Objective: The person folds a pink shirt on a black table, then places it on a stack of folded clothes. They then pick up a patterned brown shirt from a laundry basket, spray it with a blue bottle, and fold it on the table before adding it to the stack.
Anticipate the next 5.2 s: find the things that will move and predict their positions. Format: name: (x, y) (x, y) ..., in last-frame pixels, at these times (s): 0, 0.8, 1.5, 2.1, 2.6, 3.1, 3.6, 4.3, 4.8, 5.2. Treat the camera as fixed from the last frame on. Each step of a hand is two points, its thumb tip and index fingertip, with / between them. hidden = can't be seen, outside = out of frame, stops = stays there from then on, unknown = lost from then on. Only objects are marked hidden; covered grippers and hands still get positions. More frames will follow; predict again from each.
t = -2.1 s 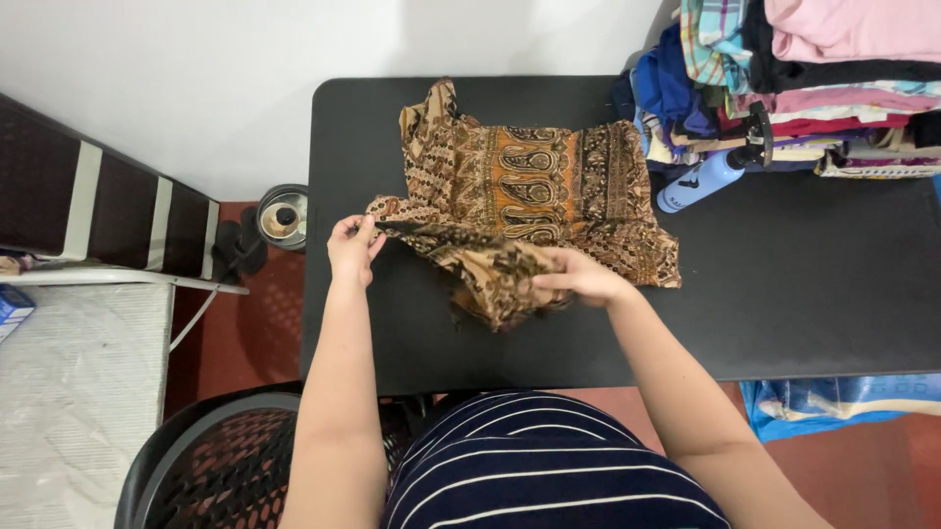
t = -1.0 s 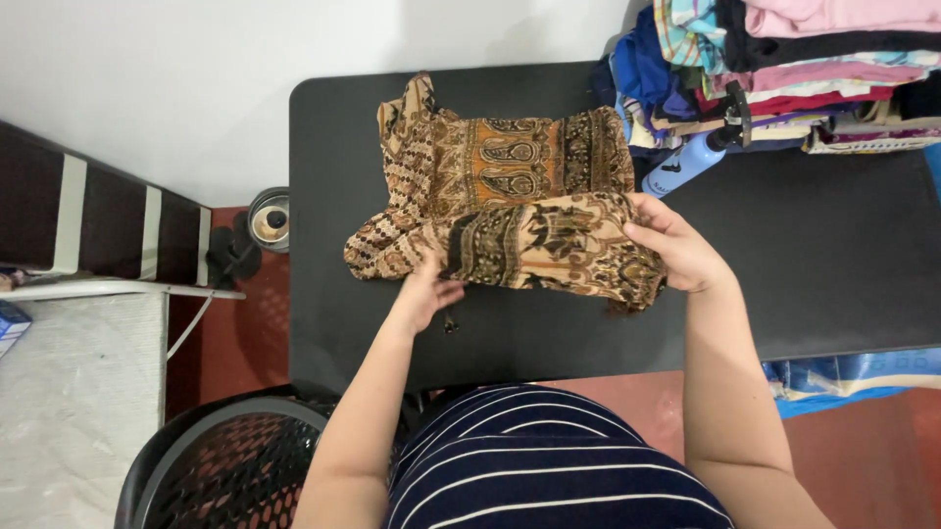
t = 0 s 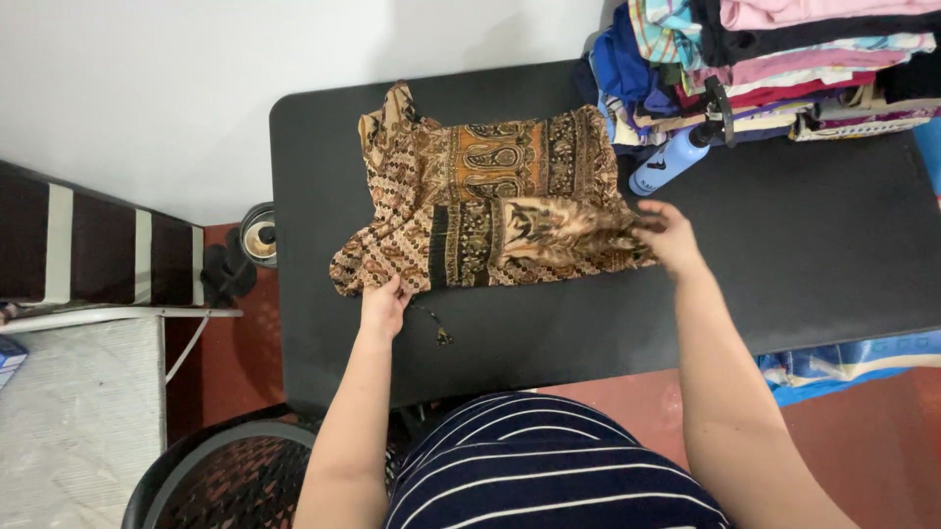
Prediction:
brown patterned shirt: (493, 198) (495, 203) (501, 196) (489, 193) (477, 197) (487, 231) (494, 242) (506, 252) (496, 257) (496, 269)
left hand: (395, 273)/(384, 266) (443, 257)/(435, 263) (527, 266)/(511, 222) (529, 260)/(514, 226) (385, 251)/(361, 225) (400, 282)/(365, 256) (391, 176)/(382, 166) (388, 229)/(396, 226) (389, 226)/(387, 221) (425, 284)/(410, 273)
right hand: (631, 236)/(641, 202) (629, 250)/(637, 245) (664, 220)/(671, 213) (659, 223)/(674, 193) (570, 244)/(570, 213) (586, 278)/(588, 255) (574, 171)/(564, 162) (624, 222)/(620, 215) (591, 244)/(586, 240) (465, 231)/(456, 227)

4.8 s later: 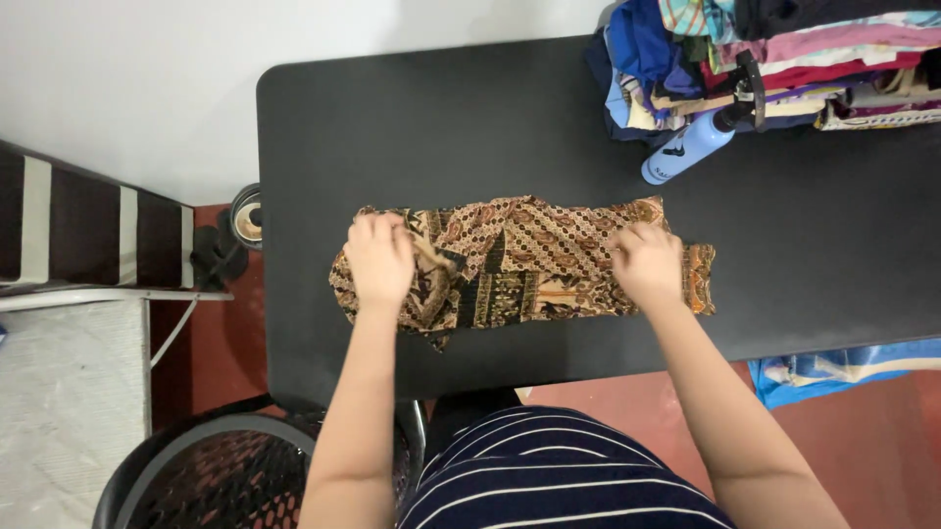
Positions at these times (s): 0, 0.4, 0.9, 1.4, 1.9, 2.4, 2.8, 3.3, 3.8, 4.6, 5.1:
brown patterned shirt: (518, 264) (518, 278) (507, 278) (517, 273) (511, 269) (528, 261) (523, 262) (525, 259) (532, 259) (537, 269) (518, 265)
left hand: (405, 230)/(403, 224) (443, 292)/(427, 280) (388, 313)/(381, 300) (400, 294)/(395, 287) (368, 286)/(363, 279) (401, 260)/(391, 252) (399, 239)/(398, 229) (369, 230)/(369, 223) (522, 276)/(517, 243) (524, 287)/(520, 252) (518, 284)/(515, 251)
right hand: (618, 253)/(612, 247) (486, 237)/(476, 232) (496, 243)/(503, 241) (429, 268)/(393, 274) (552, 214)/(550, 197) (642, 200)/(640, 205) (647, 223)/(662, 208) (629, 252)/(628, 225) (690, 268)/(723, 264) (624, 278)/(630, 244) (639, 265)/(679, 251)

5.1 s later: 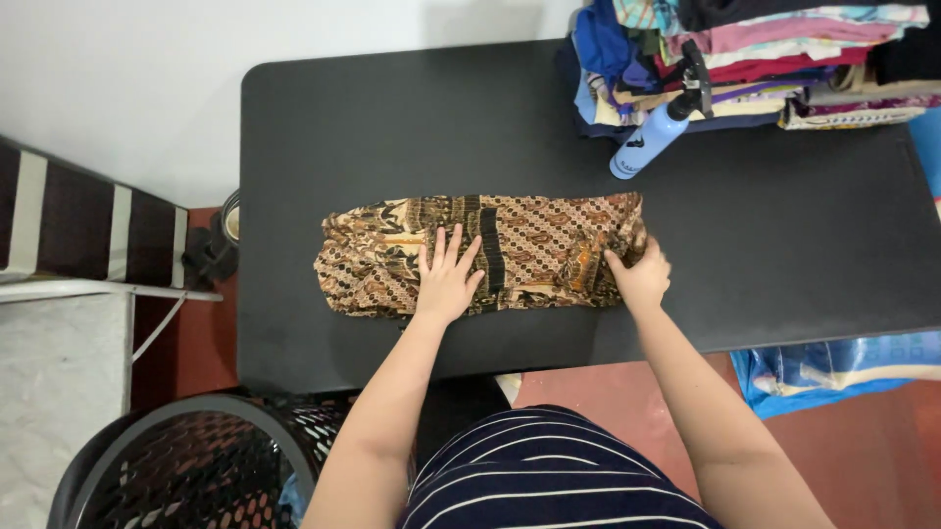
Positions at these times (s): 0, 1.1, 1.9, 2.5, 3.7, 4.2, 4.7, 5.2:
brown patterned shirt: (485, 253) (477, 265) (470, 279) (457, 269) (495, 269) (583, 165) outside outside
left hand: (481, 270)/(478, 238) (422, 276)/(413, 259) (448, 293)/(433, 254) (391, 263)/(463, 280) (456, 260)/(421, 249) (545, 139)/(509, 114) outside outside
right hand: (606, 252)/(647, 238) (429, 310)/(418, 288) (485, 286)/(486, 250) (507, 263)/(477, 243) (557, 270)/(579, 266) (703, 153)/(725, 129) outside outside

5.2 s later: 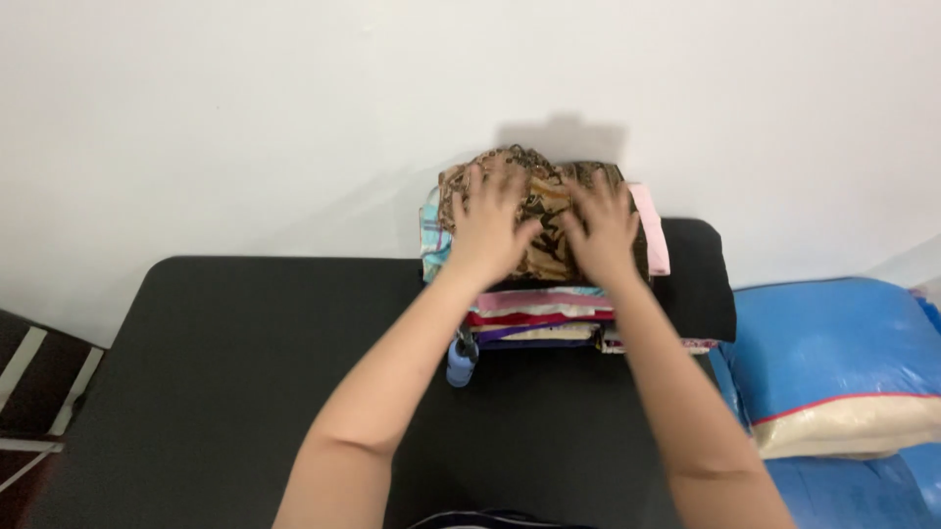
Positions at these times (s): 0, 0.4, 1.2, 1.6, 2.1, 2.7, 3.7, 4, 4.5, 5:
left hand: (540, 217)/(521, 169) (534, 235)/(528, 197) (303, 313)/(270, 251) (43, 502)/outside outside outside outside outside outside outside
right hand: (565, 215)/(566, 183) (555, 219)/(560, 195) (374, 275)/(389, 222) (203, 354)/(201, 294) outside outside outside outside outside outside

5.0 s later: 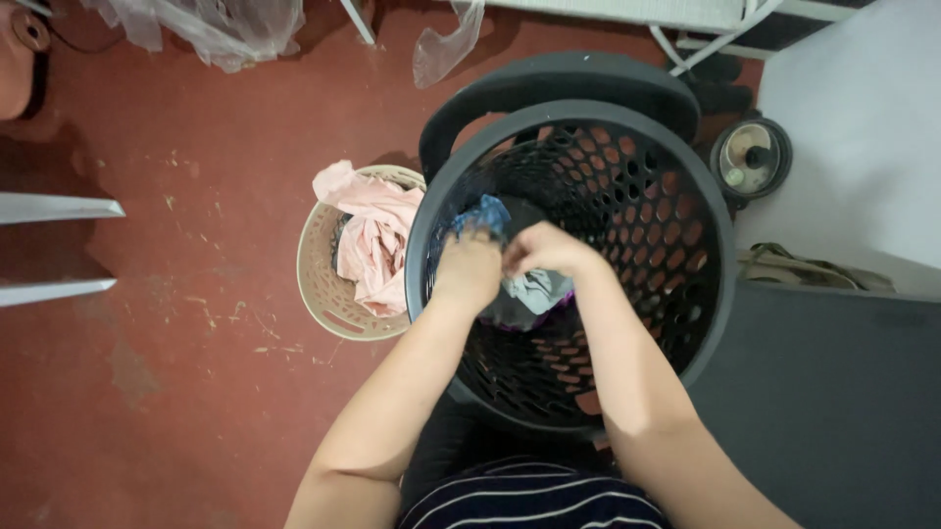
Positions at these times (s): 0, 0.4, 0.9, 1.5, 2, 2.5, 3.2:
light gray garment: (529, 289) (578, 319) outside outside outside outside outside
left hand: (499, 270)/(493, 249) (502, 231)/(517, 214) (586, 263)/(612, 259) (705, 307)/(778, 303) outside outside unknown
right hand: (508, 283)/(502, 268) (601, 318)/(609, 301) (702, 362)/(733, 319) (887, 428)/(882, 399) outside outside outside

